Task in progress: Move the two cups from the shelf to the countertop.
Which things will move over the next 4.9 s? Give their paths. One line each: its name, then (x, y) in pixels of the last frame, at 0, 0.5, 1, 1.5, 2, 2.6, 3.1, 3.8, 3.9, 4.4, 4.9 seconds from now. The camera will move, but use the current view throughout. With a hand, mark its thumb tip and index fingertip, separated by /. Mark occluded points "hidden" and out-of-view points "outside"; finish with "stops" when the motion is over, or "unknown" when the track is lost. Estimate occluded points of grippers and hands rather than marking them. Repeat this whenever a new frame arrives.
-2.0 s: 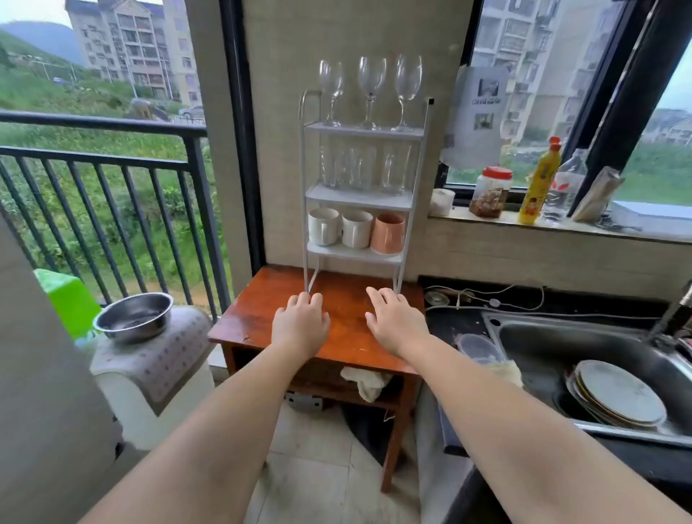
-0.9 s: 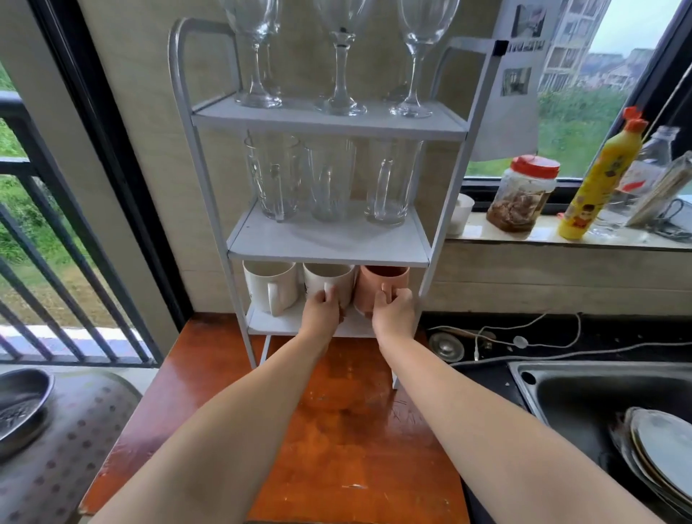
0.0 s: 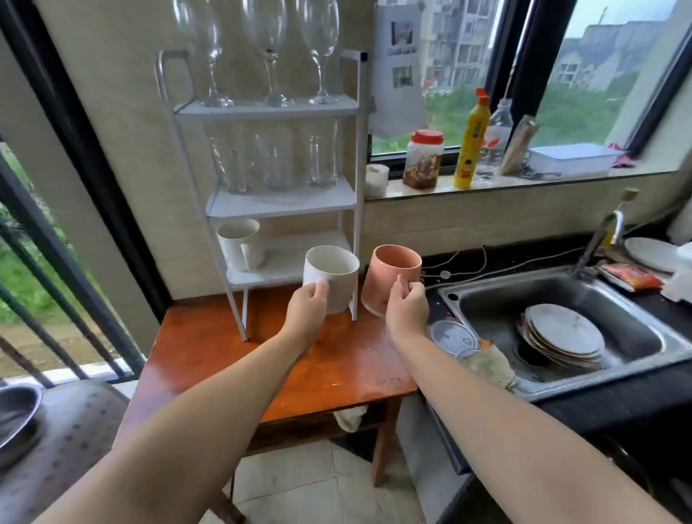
pink ceramic mug: (391, 279) outside hidden hidden hidden hidden hidden hidden hidden hidden hidden
white ceramic mug: (331, 278) (653, 373) outside hidden hidden hidden hidden hidden hidden hidden hidden
left hand: (324, 276)/(336, 298) (635, 374)/(644, 396) outside unknown
right hand: (405, 280)/(402, 287) outside unknown

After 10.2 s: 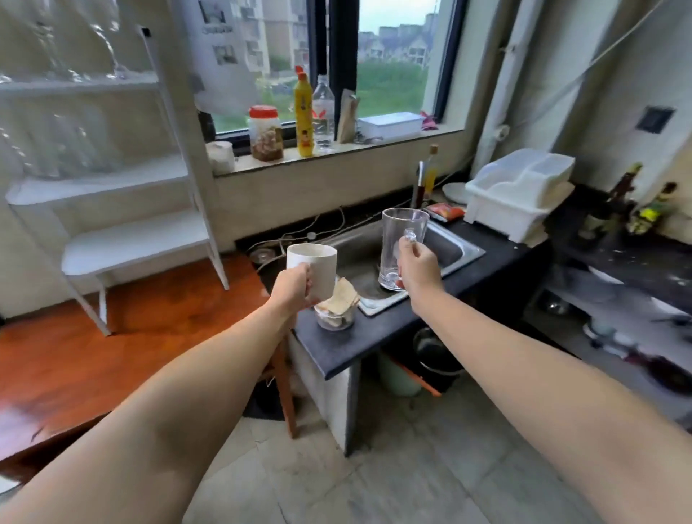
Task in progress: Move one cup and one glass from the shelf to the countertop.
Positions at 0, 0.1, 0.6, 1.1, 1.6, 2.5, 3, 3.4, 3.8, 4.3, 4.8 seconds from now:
white ceramic mug: (313, 271) (369, 273) (656, 319) outside outside outside outside outside outside stops
tall clear glass mug: (401, 247) (464, 263) outside outside outside outside outside outside outside stops
left hand: (308, 271)/(312, 274) (363, 271)/(369, 275) (658, 315)/(647, 314) outside outside outside outside outside outside outside outside
right hand: (403, 236)/(395, 256) (464, 252)/(457, 273) outside outside outside outside outside outside outside outside outside

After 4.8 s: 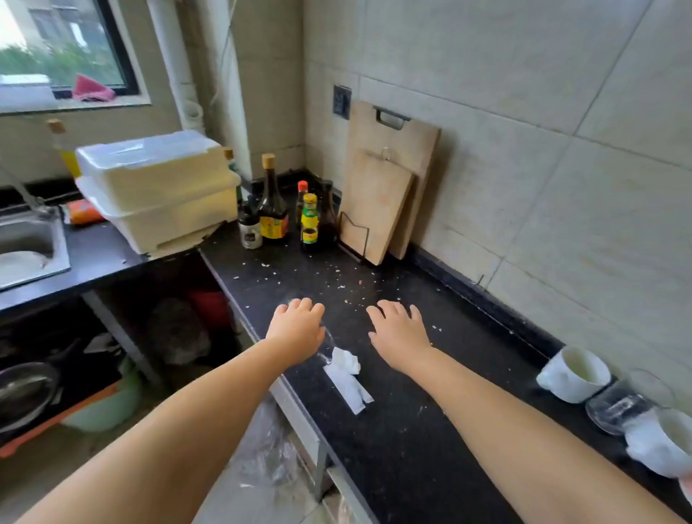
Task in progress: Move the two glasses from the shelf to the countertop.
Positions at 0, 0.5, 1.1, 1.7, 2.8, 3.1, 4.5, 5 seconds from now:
left hand: (323, 324)/(317, 311) outside outside unknown
right hand: (371, 328)/(370, 303) (68, 451)/(73, 409) outside outside outside outside unknown

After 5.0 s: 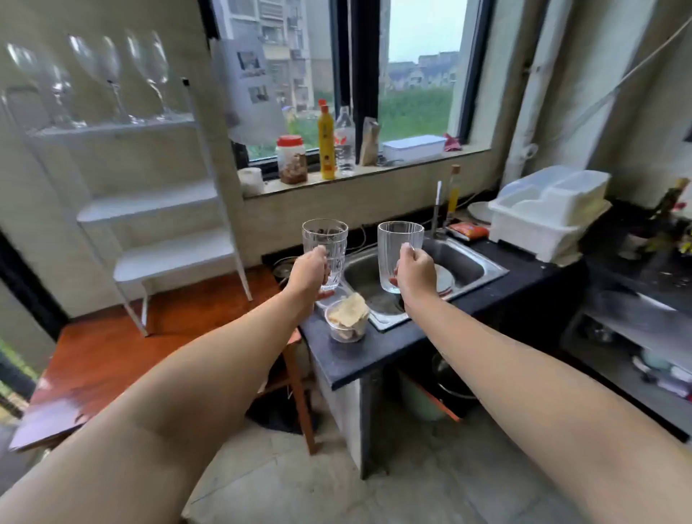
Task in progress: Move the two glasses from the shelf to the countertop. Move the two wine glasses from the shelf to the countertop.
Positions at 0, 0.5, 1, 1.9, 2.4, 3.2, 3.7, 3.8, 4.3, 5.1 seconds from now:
grid-patterned glass mug: (325, 252) (654, 312) outside outside outside outside outside outside outside hidden
ribbed glass mug: (399, 255) outside outside outside outside outside outside outside outside hidden
left hand: (324, 251)/(328, 263) (656, 308)/(669, 317) outside outside outside outside outside outside outside outside/(672, 310)
right hand: (407, 245)/(398, 264) outside outside outside outside outside outside outside outside outside

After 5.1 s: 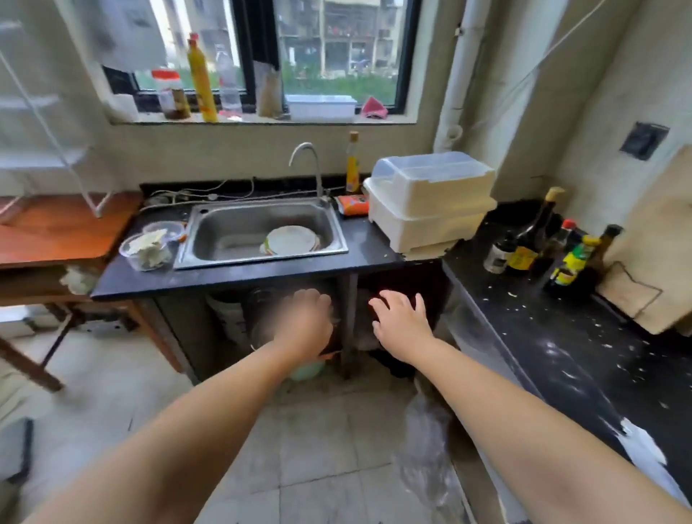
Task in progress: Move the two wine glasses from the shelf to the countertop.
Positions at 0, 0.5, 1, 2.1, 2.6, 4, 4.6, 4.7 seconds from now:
clear wine glass: hidden outside outside outside outside outside outside (32, 213)
clear wine glass: hidden outside outside outside outside outside (61, 209) (98, 224)
left hand: (326, 318)/(327, 299) (138, 255)/(135, 243) outside outside outside outside (2, 228)/(7, 240) (38, 236)/(38, 248)
right hand: (374, 318)/(371, 297) (180, 249)/(171, 234) (43, 239)/(34, 230) outside outside outside (60, 229)/(55, 232) (95, 243)/(92, 246)

